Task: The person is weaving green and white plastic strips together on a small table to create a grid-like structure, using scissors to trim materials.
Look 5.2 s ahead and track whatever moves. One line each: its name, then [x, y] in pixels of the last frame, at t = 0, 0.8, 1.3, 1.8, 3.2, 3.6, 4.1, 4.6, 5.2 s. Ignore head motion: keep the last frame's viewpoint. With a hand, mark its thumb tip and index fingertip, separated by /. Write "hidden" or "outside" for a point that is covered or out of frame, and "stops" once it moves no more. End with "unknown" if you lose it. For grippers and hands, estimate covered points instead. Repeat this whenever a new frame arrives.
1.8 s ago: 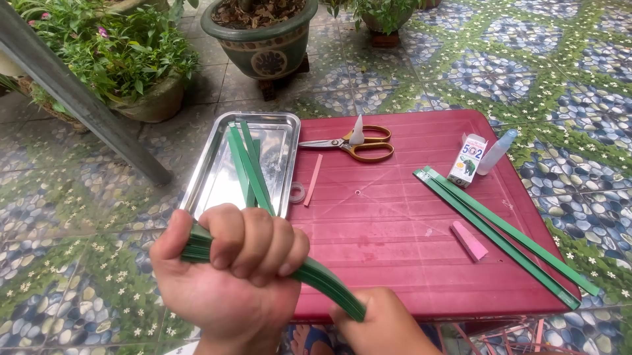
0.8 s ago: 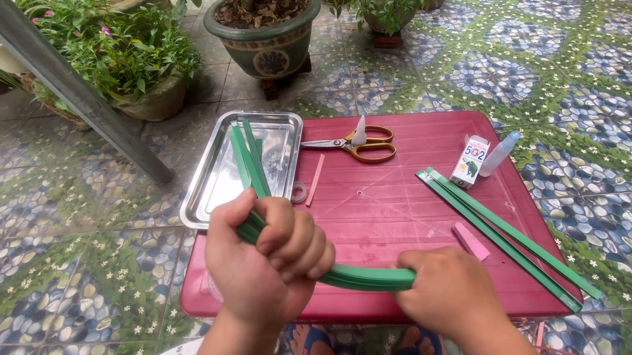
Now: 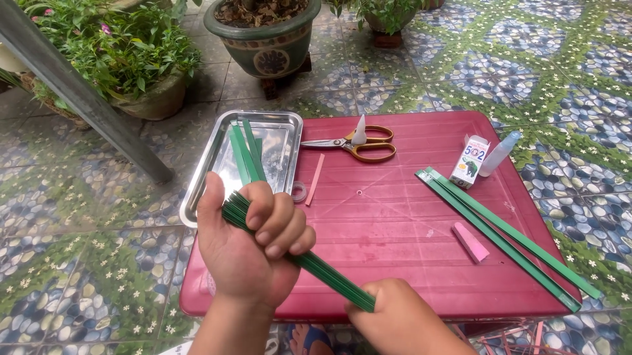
bundle of green plastic strips: [318, 267] [318, 240] [332, 239] [324, 238] [320, 263] stops
left hand: [212, 174]/[252, 229] [349, 220]/[330, 269] [375, 237]/[351, 273] [371, 235]/[348, 271] [263, 181]/[258, 226] [264, 186]/[263, 229] [258, 177]/[270, 219] [260, 180]/[262, 229] [256, 185]/[253, 231]
right hand: [353, 310]/[381, 317] [347, 310]/[368, 323] [350, 308]/[362, 322] [352, 308]/[374, 318] [360, 307]/[386, 314] stops

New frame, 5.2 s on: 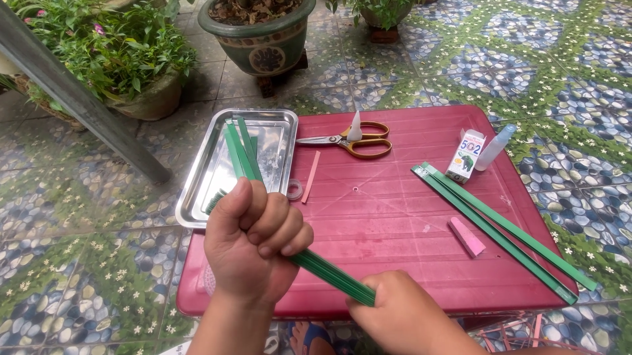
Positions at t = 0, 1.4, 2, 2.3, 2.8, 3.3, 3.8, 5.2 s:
bundle of green plastic strips: [314, 263] [317, 263] [362, 227] [346, 244] [329, 248] [331, 252] [334, 253] [362, 251]
left hand: [247, 182]/[246, 229] [253, 178]/[251, 225] [373, 239]/[377, 236] [354, 232]/[353, 240] [330, 239]/[320, 240] [349, 248]/[316, 232] [334, 253]/[326, 244] [381, 251]/[379, 246]
right hand: [353, 305]/[380, 313] [352, 308]/[381, 310] [347, 295]/[372, 304] [344, 296]/[335, 293] [357, 278]/[353, 284] [358, 278]/[354, 285] [358, 276]/[357, 284] [374, 243]/[375, 255]

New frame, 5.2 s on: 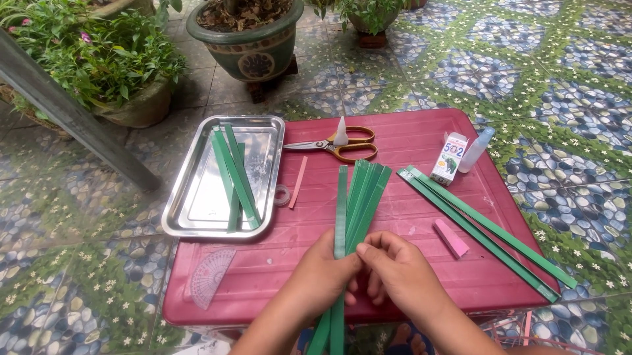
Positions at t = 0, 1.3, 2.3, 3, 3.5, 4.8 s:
bundle of green plastic strips: [348, 254] [325, 248] [342, 252] [342, 256] stops
left hand: [365, 254]/[364, 248] [340, 236]/[339, 240] [359, 240]/[362, 242] [361, 245]/[354, 257] [349, 233]/[358, 243] [325, 227]/[341, 228]
right hand: [359, 246]/[360, 258] [375, 238]/[387, 257] [365, 237]/[368, 256] [363, 236]/[366, 253] [376, 228]/[380, 253] [373, 230]/[374, 244]

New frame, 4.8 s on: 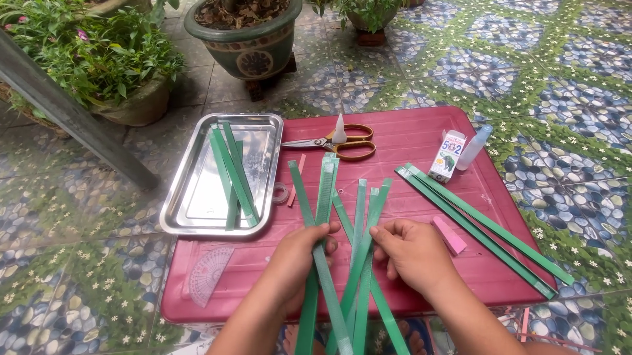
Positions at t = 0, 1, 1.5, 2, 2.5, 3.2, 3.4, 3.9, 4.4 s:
left hand: [325, 225]/[341, 226] [341, 229]/[339, 242] [336, 227]/[330, 241] [351, 232]/[350, 236] [356, 233]/[353, 238] [349, 234]/[351, 240] [349, 231]/[355, 237] [322, 231]/[339, 223] [340, 234]/[340, 243]
right hand: [373, 228]/[374, 242] [355, 243]/[367, 264] [364, 250]/[380, 265] [342, 255]/[350, 269] [345, 258]/[359, 275] [346, 248]/[358, 269] [341, 255]/[353, 269] [359, 247]/[372, 263] [338, 257]/[343, 270]

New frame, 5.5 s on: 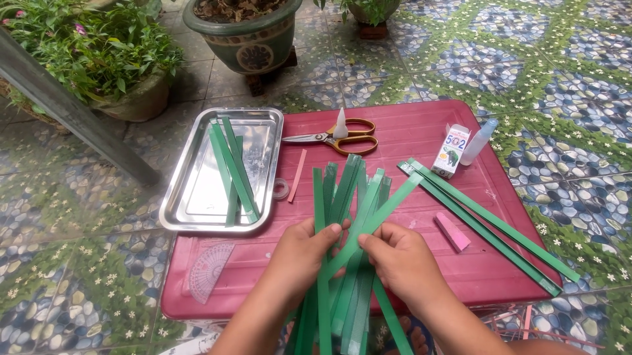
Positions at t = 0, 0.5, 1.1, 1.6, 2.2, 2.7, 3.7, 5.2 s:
bundle of green plastic strips: [344, 256] [341, 257] [344, 259] [344, 259] [345, 259] [341, 257] [349, 258] [318, 247]
left hand: [340, 225]/[350, 222] [334, 224]/[338, 226] [330, 222]/[339, 222] [328, 217]/[337, 218] [328, 217]/[344, 222] [340, 218]/[345, 224] [332, 212]/[345, 225] [314, 262]/[312, 247]
right hand: [361, 236]/[375, 254] [364, 230]/[374, 249] [360, 238]/[366, 250] [362, 239]/[372, 256] [354, 239]/[367, 259] [333, 261]/[358, 277] [373, 231]/[370, 242] [391, 226]/[380, 217]

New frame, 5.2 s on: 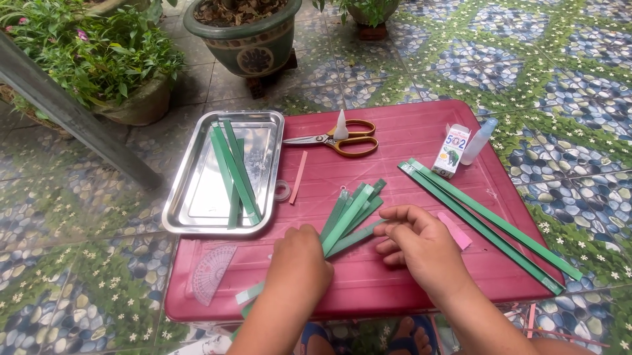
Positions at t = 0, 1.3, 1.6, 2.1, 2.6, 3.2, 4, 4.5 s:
bundle of green plastic strips: [318, 248] [306, 196] [343, 215] [346, 222] [350, 226] [345, 227] [347, 236] [343, 228]
left hand: [314, 263]/[311, 248] [332, 218]/[323, 209] [355, 229]/[351, 225] [357, 237]/[363, 233] [360, 238]/[365, 235] [361, 240]/[360, 227] [360, 244]/[367, 227] [364, 241]/[371, 237]
right hand: [390, 226]/[379, 218] [337, 276]/[333, 243] [332, 285]/[325, 255] [346, 258]/[334, 236] [356, 255]/[338, 241] [361, 250]/[348, 238] [349, 278]/[344, 261] unknown

